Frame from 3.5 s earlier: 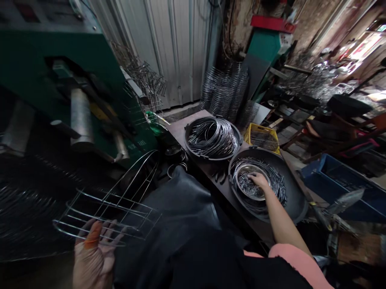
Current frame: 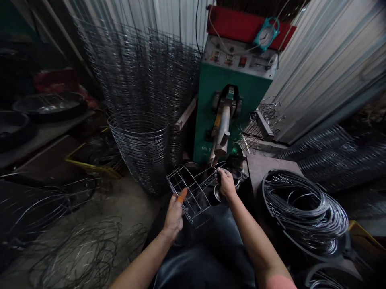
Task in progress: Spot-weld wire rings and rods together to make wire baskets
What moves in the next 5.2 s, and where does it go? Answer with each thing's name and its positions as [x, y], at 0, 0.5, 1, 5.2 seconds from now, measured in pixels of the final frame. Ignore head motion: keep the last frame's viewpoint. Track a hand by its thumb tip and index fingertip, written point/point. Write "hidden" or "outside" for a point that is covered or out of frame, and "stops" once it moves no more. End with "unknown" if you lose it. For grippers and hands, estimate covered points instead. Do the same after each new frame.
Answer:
wire basket with arched handle: [192, 189] [192, 191] [188, 188] [205, 210]
left hand: [186, 191]/[184, 192] [188, 190]/[184, 192] [185, 186]/[181, 189] [188, 208]/[189, 194]
right hand: [217, 168]/[217, 173] [219, 166]/[220, 169] [218, 163]/[220, 167] [223, 223]/[218, 218]

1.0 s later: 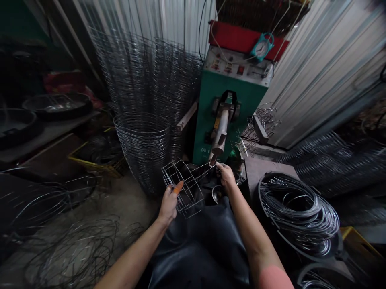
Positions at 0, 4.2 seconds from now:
wire basket with arched handle: [186, 185] [202, 206]
left hand: [184, 183]/[180, 186] [186, 202]/[187, 190]
right hand: [215, 162]/[218, 167] [218, 219]/[214, 215]

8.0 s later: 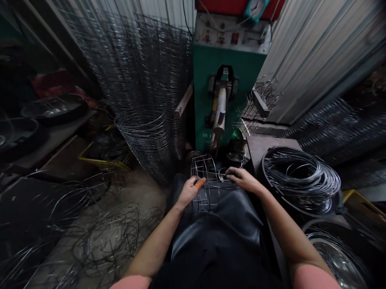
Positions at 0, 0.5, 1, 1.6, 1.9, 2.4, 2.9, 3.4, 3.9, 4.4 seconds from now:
wire basket with arched handle: [206, 183] [205, 166] [206, 163] [207, 160] [208, 160] [208, 160] [209, 159] [208, 159] [207, 156] [207, 154]
short wire rod: [224, 175] [232, 151] [223, 152] [223, 149] [224, 148] [224, 147] hidden hidden hidden hidden
left hand: [206, 178]/[204, 184] [203, 162]/[200, 166] [204, 155]/[201, 159] [206, 150]/[202, 154] [206, 151]/[203, 154] [206, 148]/[204, 152] [207, 149]/[203, 152] [206, 148]/[203, 151] [206, 145]/[202, 149] [206, 142]/[203, 145]
right hand: [228, 175]/[226, 176] [241, 152]/[239, 152] [232, 152]/[229, 153] [232, 149]/[230, 151] [232, 149]/[230, 151] [231, 148]/[230, 150] [220, 151]/[217, 149] [231, 152]/[229, 153] [231, 151]/[230, 152] [231, 148]/[230, 150]

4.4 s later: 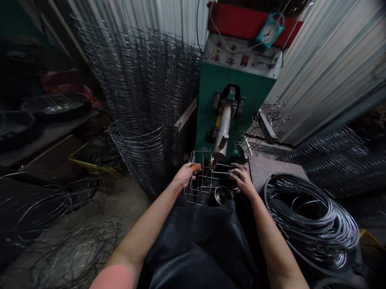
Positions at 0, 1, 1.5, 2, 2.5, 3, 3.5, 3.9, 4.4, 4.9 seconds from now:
wire basket with arched handle: [203, 177] [191, 208] [207, 237] [202, 216] [203, 206] [203, 194] [204, 190] [204, 188] [206, 188] [205, 184]
left hand: [203, 165]/[199, 167] [181, 191]/[181, 192] [183, 209]/[191, 214] [168, 221]/[178, 217] [204, 209]/[194, 198] [203, 192]/[196, 184] [205, 183]/[197, 179] [205, 178]/[197, 176] [205, 175]/[198, 174] [204, 177]/[196, 173]

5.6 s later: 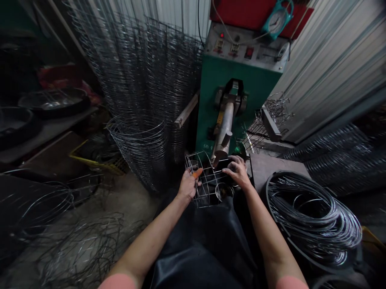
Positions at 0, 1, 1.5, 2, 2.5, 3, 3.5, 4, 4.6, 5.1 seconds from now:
wire basket with arched handle: [205, 179] [207, 177] [207, 179] [200, 212] [196, 214] [209, 229] [210, 259] [206, 251] [204, 243] [204, 242]
left hand: [204, 169]/[196, 167] [206, 162]/[199, 162] [204, 165]/[200, 164] [185, 188]/[189, 189] [177, 192]/[184, 191] [180, 194]/[176, 172] [208, 170]/[212, 160] [204, 180]/[208, 175] [205, 174]/[209, 168] [202, 170]/[208, 167]
right hand: [222, 168]/[228, 171] [222, 164]/[228, 167] [235, 169]/[239, 172] [255, 195]/[255, 192] [258, 197]/[258, 185] [229, 194]/[227, 191] [251, 178]/[245, 170] [230, 182]/[225, 179] [223, 174]/[219, 173] [223, 173]/[219, 171]

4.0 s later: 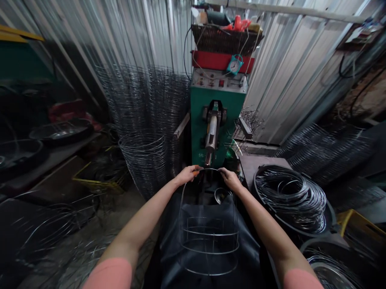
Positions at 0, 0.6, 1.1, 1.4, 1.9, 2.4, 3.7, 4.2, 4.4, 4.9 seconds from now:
wire basket with arched handle: [209, 229] [206, 223] [206, 223] [207, 222] [207, 221] [206, 220] [204, 220] [205, 220] [203, 218] [193, 215]
left hand: [200, 173]/[203, 169] [200, 168]/[204, 164] [198, 167]/[203, 164] [198, 166]/[203, 164] [197, 167]/[203, 164] [197, 168]/[202, 163] [171, 226]/[178, 240] [179, 227]/[188, 229] [178, 227]/[183, 225] [177, 239]/[175, 233]
right hand: [221, 173]/[217, 172] [215, 168]/[211, 168] [215, 167]/[211, 167] [215, 167]/[212, 167] [216, 167]/[212, 166] [217, 168]/[213, 165] unknown

